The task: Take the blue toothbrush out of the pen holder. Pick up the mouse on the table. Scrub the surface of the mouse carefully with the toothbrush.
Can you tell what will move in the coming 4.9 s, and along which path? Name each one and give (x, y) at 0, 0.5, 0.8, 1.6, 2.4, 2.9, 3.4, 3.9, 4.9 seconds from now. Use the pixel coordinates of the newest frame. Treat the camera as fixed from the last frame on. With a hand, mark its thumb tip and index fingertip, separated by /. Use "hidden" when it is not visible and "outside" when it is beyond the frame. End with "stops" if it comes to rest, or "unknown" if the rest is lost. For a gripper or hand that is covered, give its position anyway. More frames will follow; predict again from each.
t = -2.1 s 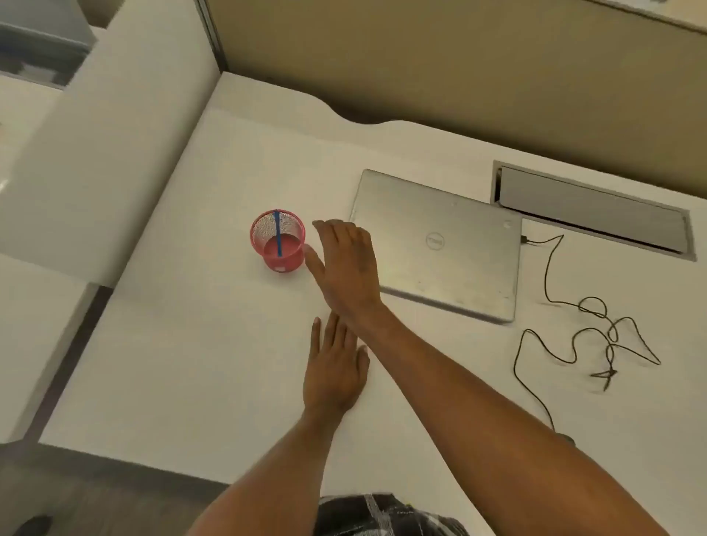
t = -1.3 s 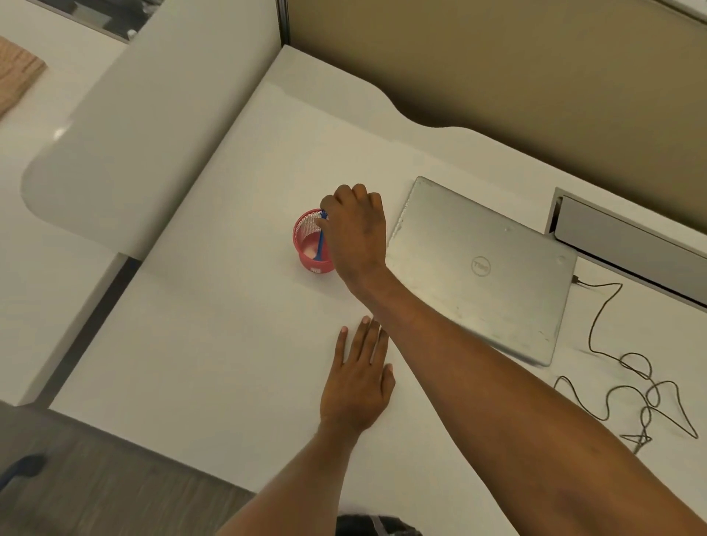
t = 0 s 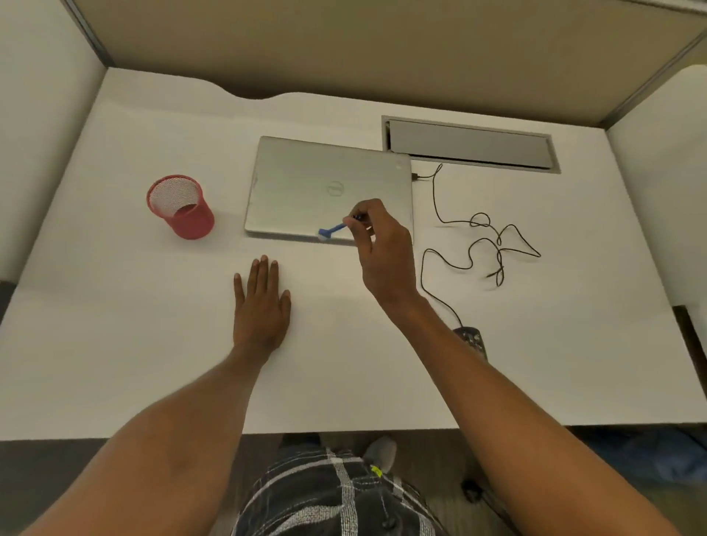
small blue toothbrush: (341, 225) (493, 322) (547, 369) (581, 427) (560, 451) (497, 526) outside outside outside
black wired mouse: (472, 344) (472, 344) (472, 344) (472, 344) (445, 384) (409, 443) (393, 491) (411, 515) (418, 528)
left hand: (281, 294)/(268, 265) (397, 339)/(382, 301) (460, 386)/(438, 322) (479, 389)/(454, 320) (462, 425)/(434, 353) (423, 493)/(402, 403) outside/(386, 446) outside/(403, 470) outside/(405, 479)
right hand: (353, 219)/(355, 220) (510, 318)/(510, 317) (564, 366)/(566, 363) (594, 424)/(596, 421) (568, 444)/(575, 441) (510, 523)/(511, 510) outside outside outside

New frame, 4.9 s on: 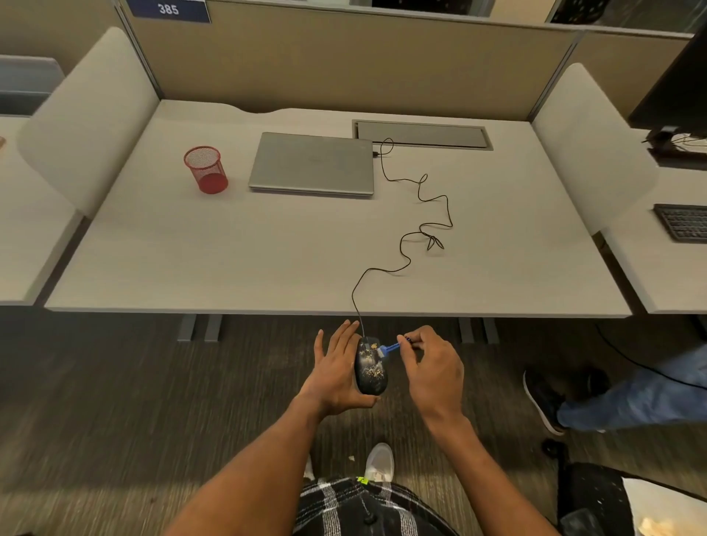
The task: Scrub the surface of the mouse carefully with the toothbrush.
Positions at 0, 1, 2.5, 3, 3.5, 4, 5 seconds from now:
small blue toothbrush: (395, 347) (396, 331) (392, 322) (395, 324) (384, 336) (378, 341) (386, 343)
right hand: (400, 340)/(405, 340) (408, 321)/(413, 322) (399, 315)/(404, 317) (405, 315)/(409, 318) (386, 328)/(392, 329) (382, 336)/(387, 335) (394, 333)/(399, 333)

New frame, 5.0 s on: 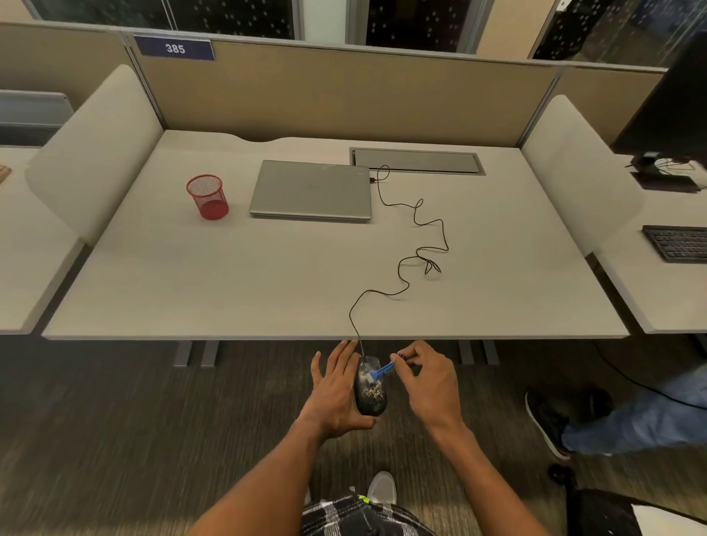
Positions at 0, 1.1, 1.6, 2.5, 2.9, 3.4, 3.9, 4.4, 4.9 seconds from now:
small blue toothbrush: (387, 368) (393, 371) (394, 368) (397, 352) (401, 350) (390, 348) (384, 352) (380, 367) (379, 367)
right hand: (395, 358)/(400, 358) (401, 360)/(405, 362) (403, 359)/(408, 360) (410, 342)/(415, 346) (403, 342)/(410, 344) (394, 340)/(401, 342) (393, 342)/(399, 345) (386, 366)/(390, 368) (381, 370)/(387, 372)

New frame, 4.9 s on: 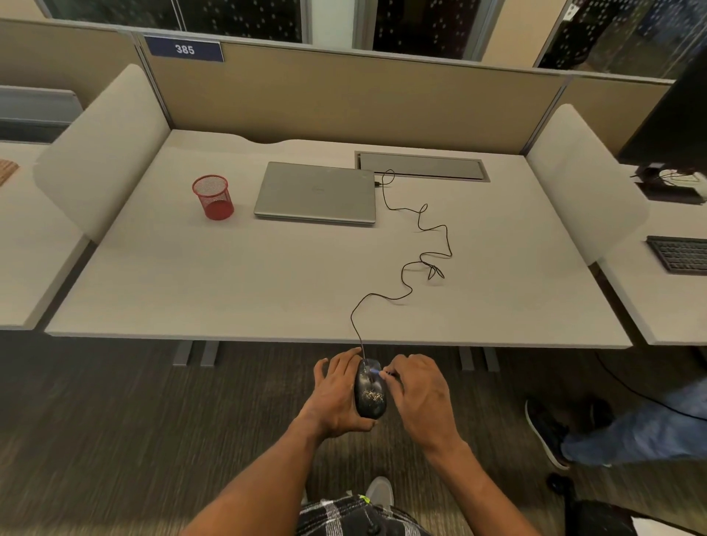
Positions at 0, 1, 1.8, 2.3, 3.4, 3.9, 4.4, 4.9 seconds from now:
small blue toothbrush: (382, 372) (381, 360) (385, 357) (398, 357) (385, 361) (387, 356) (382, 354) (381, 355)
right hand: (384, 376)/(390, 378) (388, 360)/(393, 363) (388, 356)/(394, 357) (401, 351)/(407, 353) (391, 353)/(395, 355) (393, 348)/(399, 351) (387, 340)/(392, 345) (387, 342)/(391, 348)

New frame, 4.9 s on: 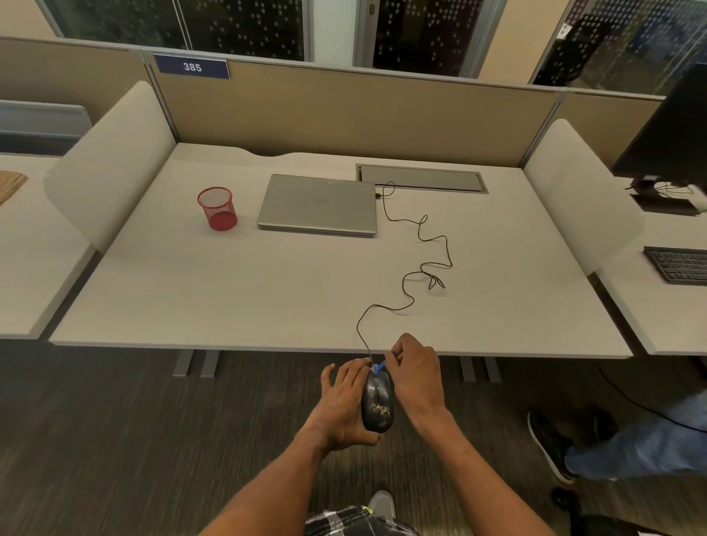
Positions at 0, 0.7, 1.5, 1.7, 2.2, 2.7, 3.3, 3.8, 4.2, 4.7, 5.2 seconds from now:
small blue toothbrush: (383, 364) (389, 363) (392, 377) (409, 375) (399, 384) (404, 386) (387, 396) (391, 395) (396, 384) (392, 385) (396, 381)
right hand: (389, 350)/(393, 357) (393, 358)/(398, 360) (405, 366)/(411, 370) (413, 368)/(419, 368) (412, 375)/(417, 378) (409, 379)/(415, 381) (393, 388)/(399, 389) (394, 390)/(400, 389) (402, 379)/(408, 378) (396, 381)/(401, 382) (397, 381)/(402, 381)

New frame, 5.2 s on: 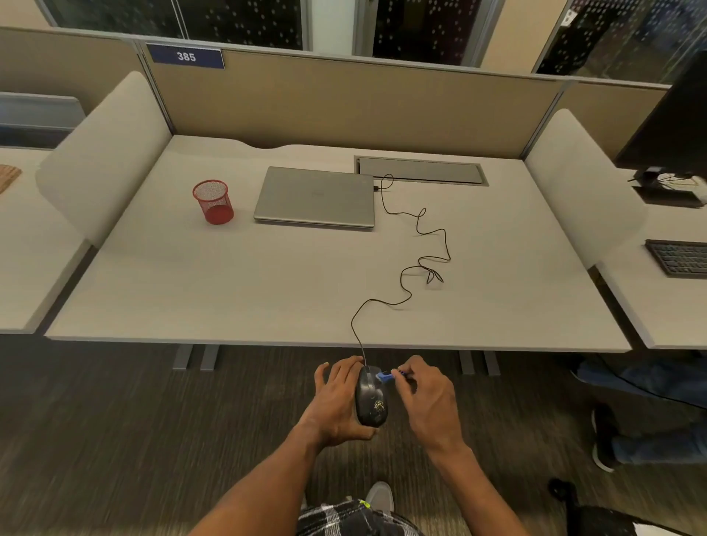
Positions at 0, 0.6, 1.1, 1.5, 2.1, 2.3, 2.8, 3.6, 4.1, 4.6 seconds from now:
small blue toothbrush: (391, 376) (388, 379) (400, 373) (404, 370) (409, 368) (397, 382) (404, 391) (392, 395) (406, 380) (406, 371)
right hand: (393, 376)/(397, 376) (392, 378)/(396, 379) (413, 368)/(418, 371) (418, 360)/(422, 364) (413, 363)/(419, 364) (407, 371)/(413, 372) (415, 387)/(420, 386) (397, 388)/(404, 387) (417, 372)/(422, 376) (420, 363)/(425, 366)

